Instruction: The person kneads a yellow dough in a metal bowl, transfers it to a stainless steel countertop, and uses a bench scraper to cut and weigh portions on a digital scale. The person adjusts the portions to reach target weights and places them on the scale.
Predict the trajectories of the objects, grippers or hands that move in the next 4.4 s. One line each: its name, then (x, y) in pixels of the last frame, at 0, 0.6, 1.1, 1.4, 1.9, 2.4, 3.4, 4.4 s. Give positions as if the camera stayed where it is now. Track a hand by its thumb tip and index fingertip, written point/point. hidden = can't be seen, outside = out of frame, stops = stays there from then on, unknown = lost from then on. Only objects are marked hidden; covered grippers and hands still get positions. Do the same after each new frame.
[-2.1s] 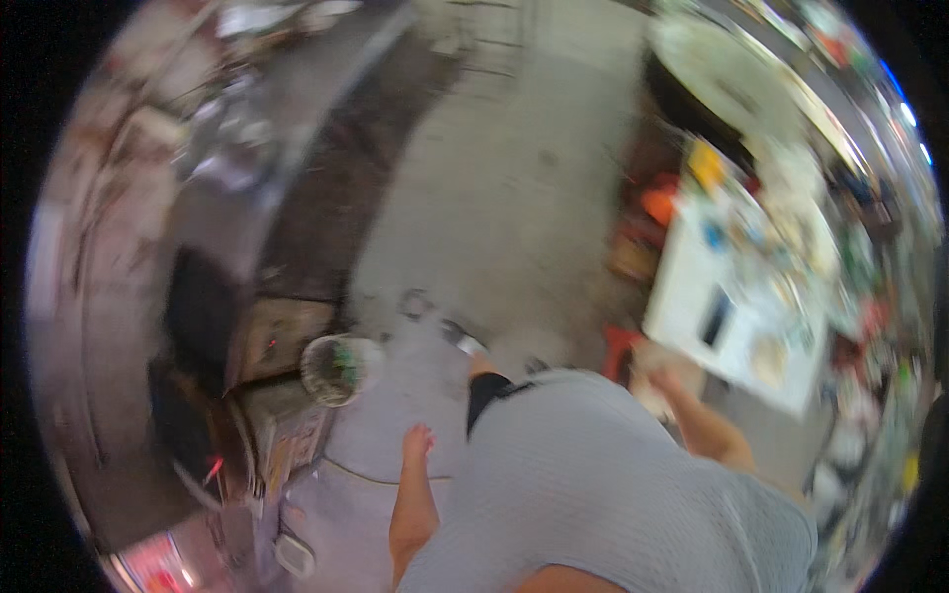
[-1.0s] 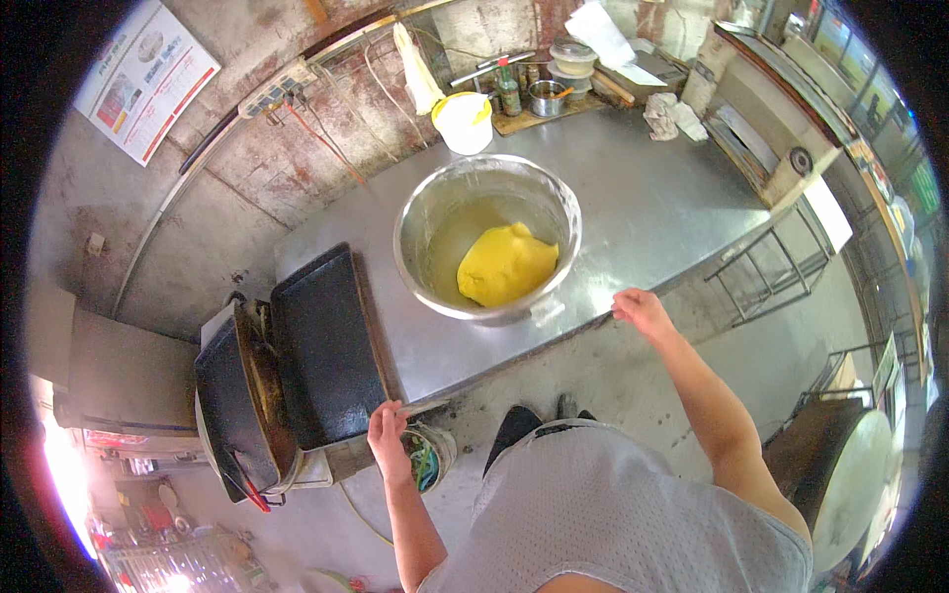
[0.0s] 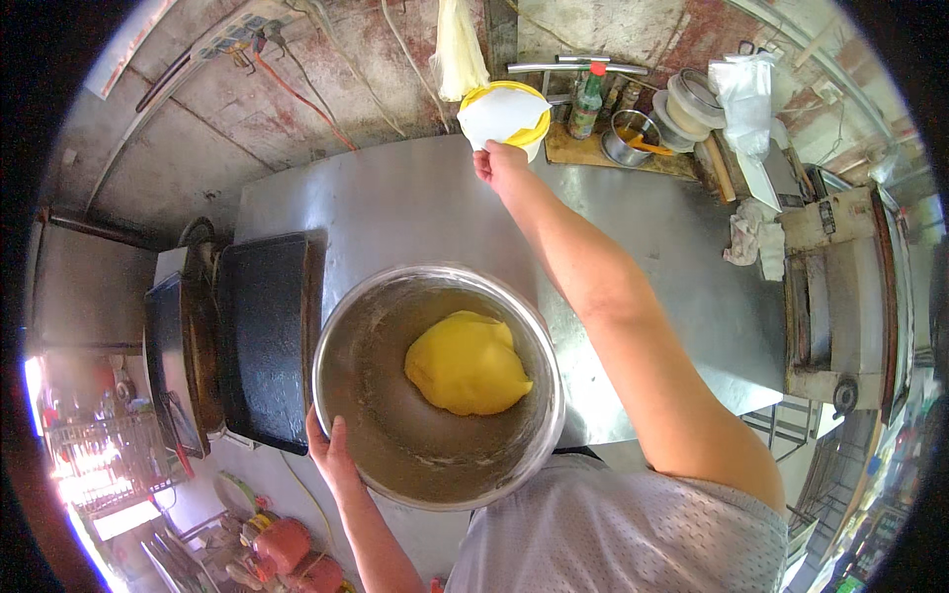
large metal mixing bowl: (437, 385) (436, 391) (435, 391) (437, 392) (442, 391) (443, 387) (447, 378) (485, 370)
small white plastic dough scraper: hidden hidden hidden (520, 120) (522, 117) (522, 118) (670, 213) (500, 373)
right hand: (483, 138)/(481, 148) (506, 131)/(515, 124) (524, 120)/(538, 97) (516, 124)/(544, 95) (520, 121)/(540, 93) (518, 123)/(539, 97) (673, 195)/(666, 194) (508, 373)/(508, 359)

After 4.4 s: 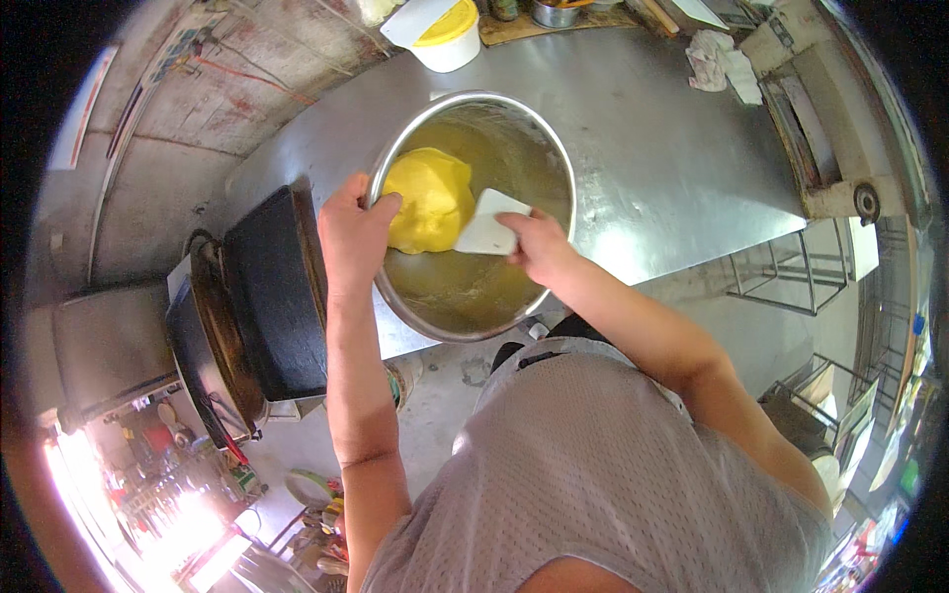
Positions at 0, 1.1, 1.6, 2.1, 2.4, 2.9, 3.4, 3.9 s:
large metal mixing bowl: (470, 216) (480, 177) (477, 178) (473, 227) (467, 224) (462, 260) (445, 251) (444, 263)
yellow dough: (427, 200) (443, 179) (456, 201) (454, 226) (461, 223) (465, 268) (445, 249) (465, 274)
small white plastic dough scraper: (491, 224) (479, 145) (464, 180) (452, 209) (439, 207) (418, 205) (399, 203) (432, 252)
left hand: (392, 197)/(378, 202) (438, 95)/(414, 106) (459, 96)/(440, 91) (405, 189)/(388, 199) (412, 169)/(393, 176) (398, 267)/(384, 281) (356, 261)/(345, 275) (359, 298)/(345, 323)
right hand: (498, 220)/(496, 210) (480, 147)/(489, 160) (438, 144)/(438, 142) (477, 227)/(474, 221) (447, 175)/(449, 170) (471, 242)/(476, 236) (417, 196)/(410, 190) (440, 263)/(446, 259)

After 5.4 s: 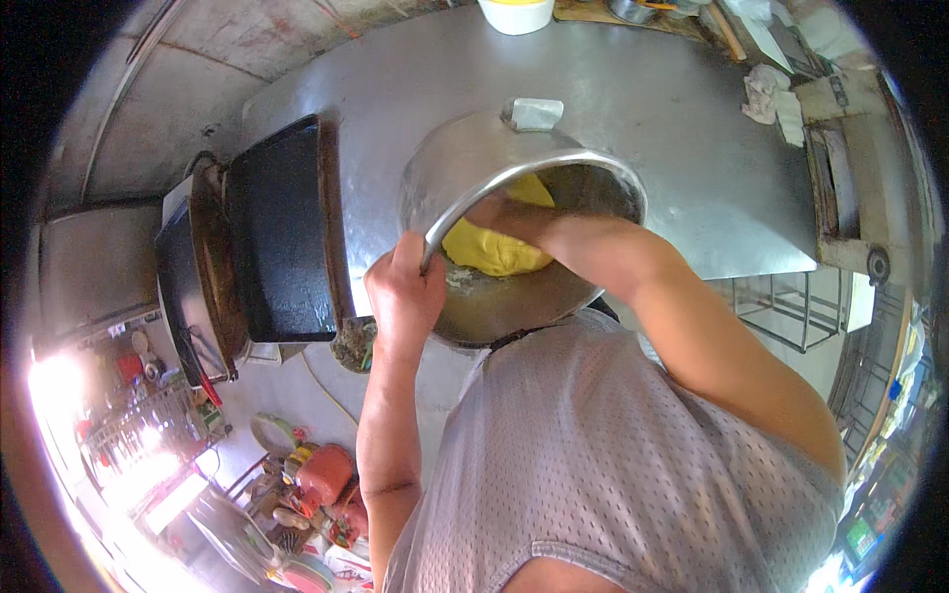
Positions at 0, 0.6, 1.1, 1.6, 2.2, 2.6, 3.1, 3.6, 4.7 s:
large metal mixing bowl: (522, 225) (526, 218) (530, 224) (524, 192) (546, 192) (543, 169) (533, 167) (538, 172) (517, 161)
yellow dough: (498, 234) (505, 221) (504, 237) (511, 201) (520, 215) (515, 194) (516, 198) (517, 196) (512, 187)
small white plastic dough scraper: hidden hidden hidden hidden hidden hidden (468, 163) hidden (459, 131)
left hand: (428, 249)/(416, 259) (432, 218)/(423, 214) (436, 246)/(425, 258) (437, 177)/(432, 165) (443, 198)/(438, 194) (440, 156)/(426, 152) (433, 165)/(423, 158) (440, 167)/(429, 161) (413, 167)/(404, 166)
right hand: (449, 198)/(448, 193) (472, 149)/(468, 143) (492, 209)/(491, 205) (489, 125)/(488, 115) (516, 145)/(515, 138) (477, 122)/(486, 111) (477, 160)/(476, 156) (484, 130)/(495, 127) (461, 137)/(463, 132)

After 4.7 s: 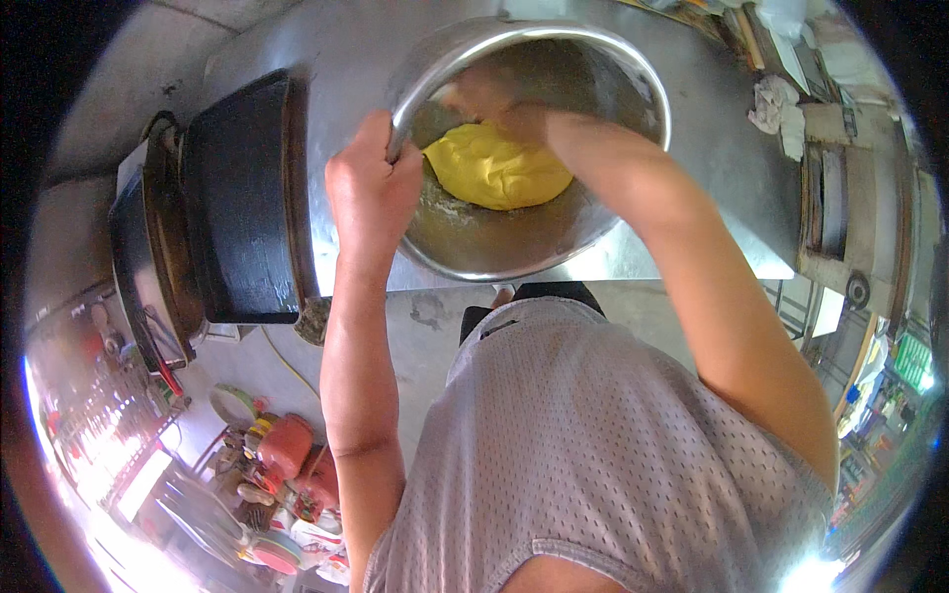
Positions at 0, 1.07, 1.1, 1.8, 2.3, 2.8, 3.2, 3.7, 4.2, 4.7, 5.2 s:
large metal mixing bowl: (528, 150) (564, 137) (566, 138) (536, 178) (530, 180) (507, 121) (513, 104) (501, 113) (517, 110) (565, 106) (605, 89)
yellow dough: (498, 165) (519, 159) (523, 162) (514, 198) (544, 217) (476, 162) (482, 166) (476, 155) (504, 158) (567, 177) (640, 205)
small white plastic dough scraper: (446, 98) hidden hidden hidden hidden (444, 145) hidden hidden hidden hidden hidden
left hand: (401, 144)/(390, 143) (540, 36)/(549, 25) (542, 49)/(549, 33) (455, 236)/(445, 258) (467, 282)/(464, 296) (397, 161)/(385, 141) (407, 166)/(426, 96) (384, 179)/(391, 109) (471, 116)/(494, 51) (659, 108)/(659, 65) (636, 88)/(653, 46)
right hand: (448, 105)/(450, 99) (529, 96)/(527, 85) (531, 101)/(530, 91) (511, 161)/(519, 159) (472, 137)/(481, 132) (460, 147)/(464, 138) (435, 95)/(433, 89) (436, 107)/(432, 97) (433, 115)/(428, 103) (534, 154)/(524, 144) (532, 106)/(530, 93)

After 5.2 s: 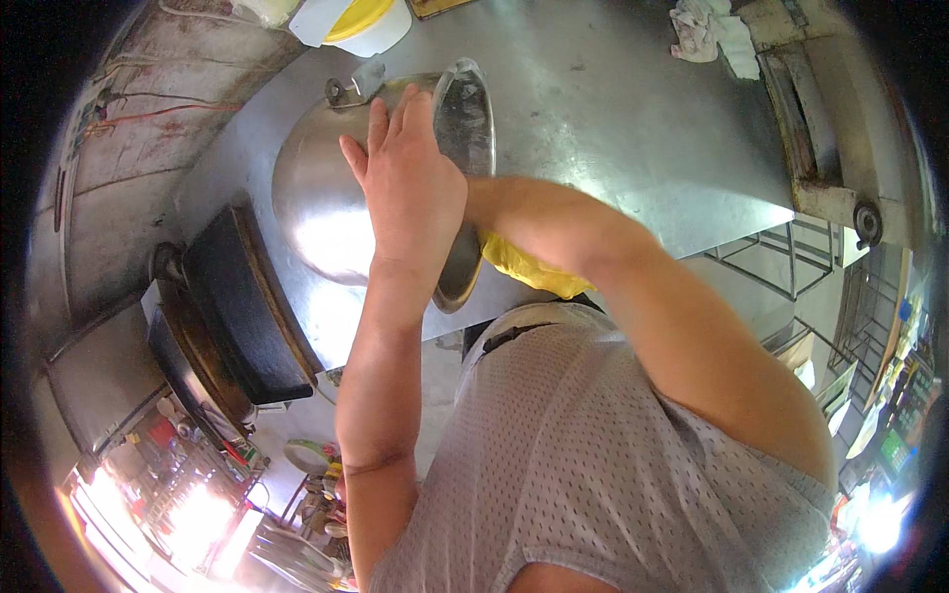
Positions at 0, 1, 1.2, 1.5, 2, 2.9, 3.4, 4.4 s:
large metal mixing bowl: (385, 185) (285, 326) (281, 341) (267, 359) (270, 363) (268, 353) stops
small white plastic dough scraper: hidden (464, 184) (320, 242) (319, 269) (323, 266) (329, 265) (336, 277) (411, 270)
left hand: (420, 156)/(420, 94) (254, 347)/(226, 311) (259, 355)/(231, 320) (264, 363)/(236, 332) (266, 370)/(238, 341) (245, 343)/(224, 307) (252, 362)/(228, 330) (252, 365)/(228, 338)
right hand: (397, 183)/(397, 166) (452, 187)/(461, 174) (337, 247)/(338, 232) (330, 267)/(328, 255) (322, 278)/(331, 257) (333, 256)/(330, 250) (337, 287)/(341, 269) (391, 286)/(398, 262)

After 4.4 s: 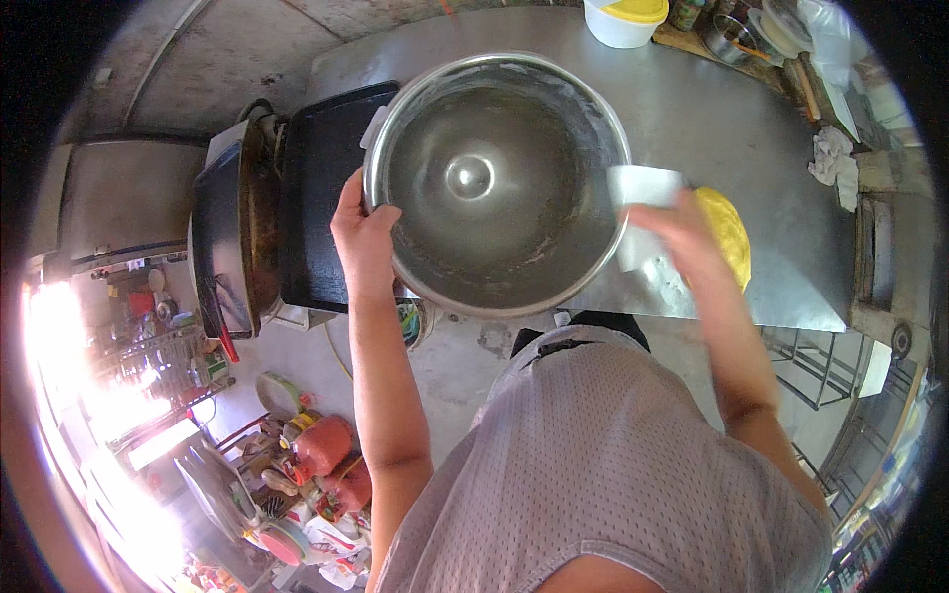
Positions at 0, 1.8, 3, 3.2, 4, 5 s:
large metal mixing bowl: (497, 184) (440, 12) outside stops
small white plastic dough scraper: (644, 212) (733, 339) (807, 256) (776, 317) (747, 310) (762, 277)
left hand: (393, 212)/(381, 167) (378, 60)/(366, 47) (718, 287)/(733, 245) (716, 266)/(731, 232) (727, 265)/(732, 239) (715, 245)/(718, 231)
right hand: (627, 213)/(622, 202) (734, 337)/(733, 344) (809, 251)/(804, 260) (782, 311)/(777, 315) (751, 303)/(743, 304) (768, 269)/(760, 266)

